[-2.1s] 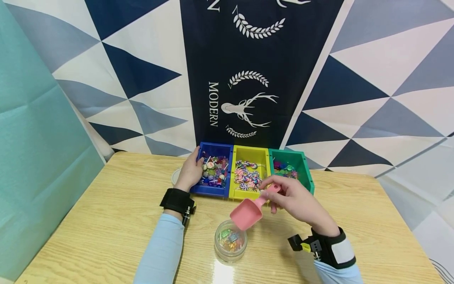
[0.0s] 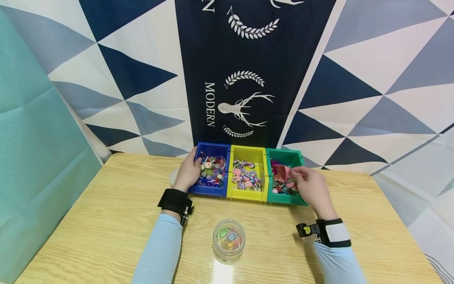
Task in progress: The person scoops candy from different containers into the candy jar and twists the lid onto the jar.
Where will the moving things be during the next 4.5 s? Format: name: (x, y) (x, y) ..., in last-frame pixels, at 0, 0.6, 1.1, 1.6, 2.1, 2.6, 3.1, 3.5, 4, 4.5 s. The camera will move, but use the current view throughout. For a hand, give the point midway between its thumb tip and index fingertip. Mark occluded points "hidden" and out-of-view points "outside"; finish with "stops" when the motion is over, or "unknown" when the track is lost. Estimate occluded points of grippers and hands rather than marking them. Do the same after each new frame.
pink plastic scoop: (282, 173) (280, 170) (280, 170) (279, 168) (279, 168) (282, 169) (279, 168) (279, 170) (285, 164) (291, 160)
scoopful of translucent colorful candies: hidden hidden hidden hidden hidden hidden hidden (276, 170) (277, 164) (282, 157)
right hand: (299, 171) (300, 170) (301, 171) (300, 170) (297, 172) (303, 170) (297, 173) (301, 171) (311, 167) (318, 166)

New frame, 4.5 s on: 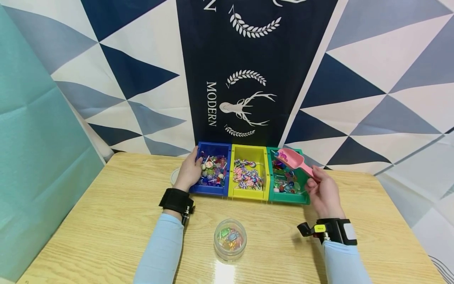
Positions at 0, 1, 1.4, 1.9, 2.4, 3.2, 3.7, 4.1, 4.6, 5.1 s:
pink plastic scoop: (293, 159) (267, 181) (252, 211) (243, 219) (243, 213) (258, 168) (254, 170) (252, 171) (253, 172) (249, 175)
scoopful of translucent colorful candies: (284, 156) (265, 182) (250, 213) (238, 227) (229, 241) (229, 241) hidden hidden hidden hidden
right hand: (320, 166) (295, 170) (272, 185) (260, 194) (263, 190) (275, 171) (267, 179) (267, 178) (269, 183) (266, 183)

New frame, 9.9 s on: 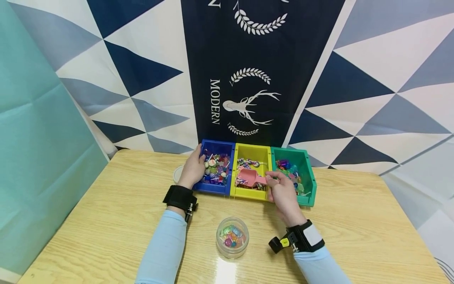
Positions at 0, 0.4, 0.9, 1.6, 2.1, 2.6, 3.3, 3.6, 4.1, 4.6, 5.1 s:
pink plastic scoop: (250, 177) (249, 179) (248, 179) (251, 173) (252, 169) (251, 175) (245, 215) (246, 218) (247, 209) (256, 174) (258, 182)
scoopful of swirl lollipops: hidden hidden hidden hidden (242, 171) (242, 179) (240, 228) (240, 228) (234, 238) (234, 238) hidden
right hand: (274, 175) (272, 176) (269, 179) (274, 175) (277, 172) (279, 173) (269, 205) (269, 209) (272, 201) (275, 177) (272, 181)

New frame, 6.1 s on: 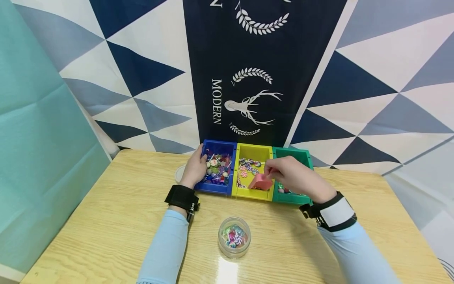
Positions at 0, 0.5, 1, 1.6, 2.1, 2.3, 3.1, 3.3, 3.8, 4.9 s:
pink plastic scoop: (261, 181) (256, 175) (258, 161) (256, 161) (257, 165) (249, 165) (250, 165) (252, 165) (254, 171) (250, 220)
scoopful of swirl lollipops: hidden hidden hidden hidden hidden (244, 168) (245, 167) (247, 166) (246, 172) (233, 233)
right hand: (274, 178) (271, 175) (271, 163) (267, 159) (272, 165) (265, 167) (273, 167) (276, 167) (278, 174) (273, 220)

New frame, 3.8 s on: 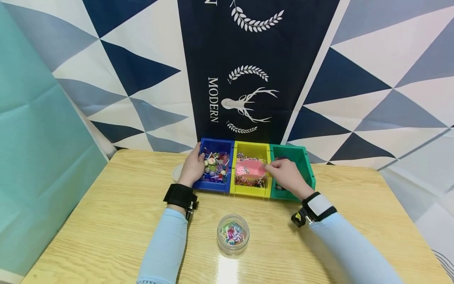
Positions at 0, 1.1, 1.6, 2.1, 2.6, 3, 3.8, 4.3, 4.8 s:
pink plastic scoop: (252, 169) (248, 217) (265, 164) (260, 159) (256, 155) (253, 157) (247, 162) (247, 163) (254, 158)
scoopful of swirl lollipops: (243, 170) (231, 231) hidden hidden hidden hidden hidden hidden hidden
right hand: (276, 171) (271, 217) (284, 167) (264, 153) (268, 152) (263, 154) (263, 161) (266, 163) (274, 162)

